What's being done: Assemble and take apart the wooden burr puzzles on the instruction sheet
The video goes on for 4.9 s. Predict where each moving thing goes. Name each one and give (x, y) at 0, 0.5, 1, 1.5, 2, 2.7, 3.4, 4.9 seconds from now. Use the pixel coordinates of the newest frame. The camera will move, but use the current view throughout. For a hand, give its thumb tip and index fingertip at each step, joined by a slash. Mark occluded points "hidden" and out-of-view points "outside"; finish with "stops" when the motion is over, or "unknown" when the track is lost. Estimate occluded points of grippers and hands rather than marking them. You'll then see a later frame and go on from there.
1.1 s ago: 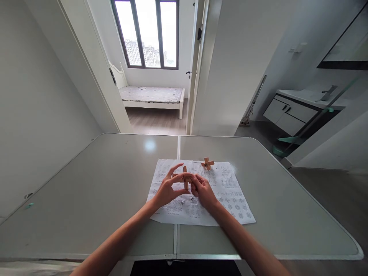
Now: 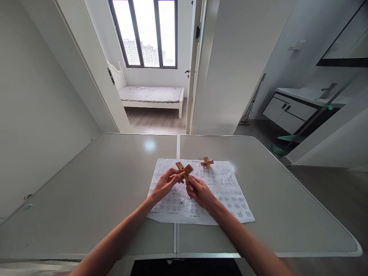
flat slotted wooden puzzle piece: (186, 172) (186, 173) (186, 173) (186, 173) (186, 173) (183, 175) (186, 175) (179, 184)
flat slotted wooden puzzle piece: (184, 173) (184, 174) (184, 175) (184, 175) (184, 175) (186, 178) (187, 176) (167, 160)
flat slotted wooden puzzle piece: (183, 171) (183, 171) (182, 172) (183, 172) (182, 172) (185, 172) (188, 171) (167, 161)
left hand: (193, 172)/(193, 173) (192, 175)/(191, 172) (192, 175)/(191, 173) (194, 176)/(194, 172) (194, 175)/(196, 170) (198, 180)/(191, 166) (194, 174)/(194, 182) (178, 161)/(179, 166)

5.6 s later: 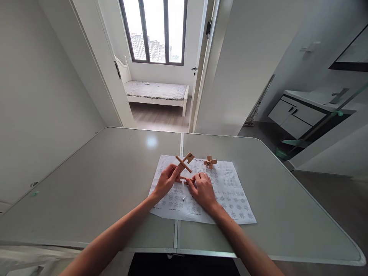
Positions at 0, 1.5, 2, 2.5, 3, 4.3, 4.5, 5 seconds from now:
flat slotted wooden puzzle piece: (184, 164) (188, 176) (188, 176) (188, 176) (184, 175) stops
flat slotted wooden puzzle piece: (183, 164) (189, 176) stops
left hand: (192, 165)/(191, 170) (194, 172)/(204, 169) (192, 172)/(202, 167) (192, 172)/(203, 167) (192, 169)/(199, 168) stops
right hand: (200, 176)/(204, 179) (210, 168)/(206, 171) stops

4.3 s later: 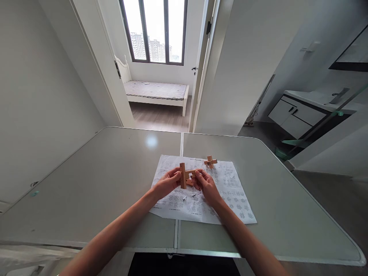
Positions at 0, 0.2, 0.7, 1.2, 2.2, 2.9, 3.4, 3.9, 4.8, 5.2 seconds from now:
flat slotted wooden puzzle piece: (183, 176) (183, 176) (183, 176) (183, 177) (180, 172) (185, 188) stops
left hand: (193, 169)/(198, 169) (193, 170)/(198, 169) (193, 170)/(198, 168) (193, 171)/(198, 168) (192, 165)/(196, 166) (202, 185)/(202, 183) (201, 185)/(204, 184) (198, 182)/(200, 182) (195, 181)/(197, 170) (196, 181)/(196, 172)

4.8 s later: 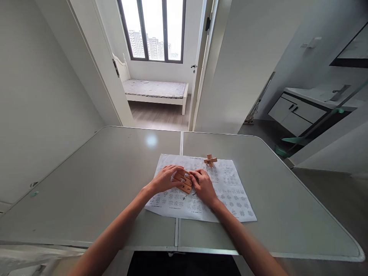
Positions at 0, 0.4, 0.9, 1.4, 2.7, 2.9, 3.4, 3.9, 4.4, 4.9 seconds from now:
flat slotted wooden puzzle piece: (185, 181) (186, 182) (179, 170) (165, 160) (162, 162) stops
flat slotted wooden puzzle piece: (183, 187) (184, 187) (179, 176) (166, 164) (164, 167) stops
flat slotted wooden puzzle piece: (186, 176) (186, 176) (179, 166) (163, 157) stops
left hand: (195, 180)/(197, 168) (196, 180)/(196, 171) (191, 170)/(188, 166) (179, 159)/(175, 158) (196, 180)/(198, 181) stops
right hand: (203, 172)/(200, 169) (204, 171)/(200, 169) (205, 171)/(204, 166) (205, 172)/(204, 168) (206, 171)/(204, 168) (206, 171)/(204, 168) (205, 172)/(204, 168) (205, 172)/(204, 168) (205, 172)/(204, 168) (206, 171)/(209, 160)

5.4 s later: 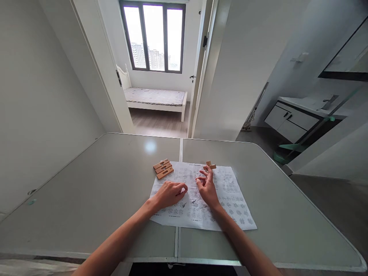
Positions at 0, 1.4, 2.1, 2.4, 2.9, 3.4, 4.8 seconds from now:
small chunky wooden burr puzzle: (210, 167) (210, 167) (208, 167) (205, 165) (189, 175) (185, 180) (188, 185)
left hand: (196, 187)/(197, 188) (196, 187)/(198, 188) (197, 187)/(198, 188) (196, 187)/(198, 188) (199, 181)/(193, 176) (200, 184)/(199, 169) (201, 190)/(201, 173)
right hand: (210, 175)/(217, 162) (213, 172)/(221, 161) (212, 173)/(218, 163) (211, 174)/(215, 165) (207, 174)/(208, 174) (204, 179)/(202, 178) (200, 187)/(199, 194)

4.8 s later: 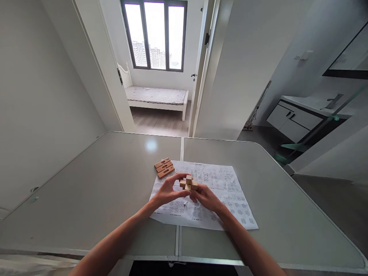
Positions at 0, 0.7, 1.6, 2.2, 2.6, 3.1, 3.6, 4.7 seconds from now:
small chunky wooden burr puzzle: (189, 184) (189, 184) (189, 181) (187, 179) (188, 180) (195, 174) (194, 176) (192, 183)
short notched wooden block: hidden hidden hidden hidden (188, 186) (183, 183) (178, 173) (178, 173)
left hand: (202, 189)/(202, 172) (201, 190)/(203, 172) (204, 186)/(201, 169) (202, 183)/(199, 168) (204, 188)/(202, 173) (196, 185)/(198, 172) (185, 179)/(195, 169) (200, 180)/(197, 186)
right hand: (201, 186)/(200, 193) (201, 185)/(205, 194) (202, 182)/(204, 181) (204, 180)/(199, 172) (204, 177)/(202, 174) (210, 172)/(208, 169) (210, 172)/(207, 170) (208, 176)/(204, 176)

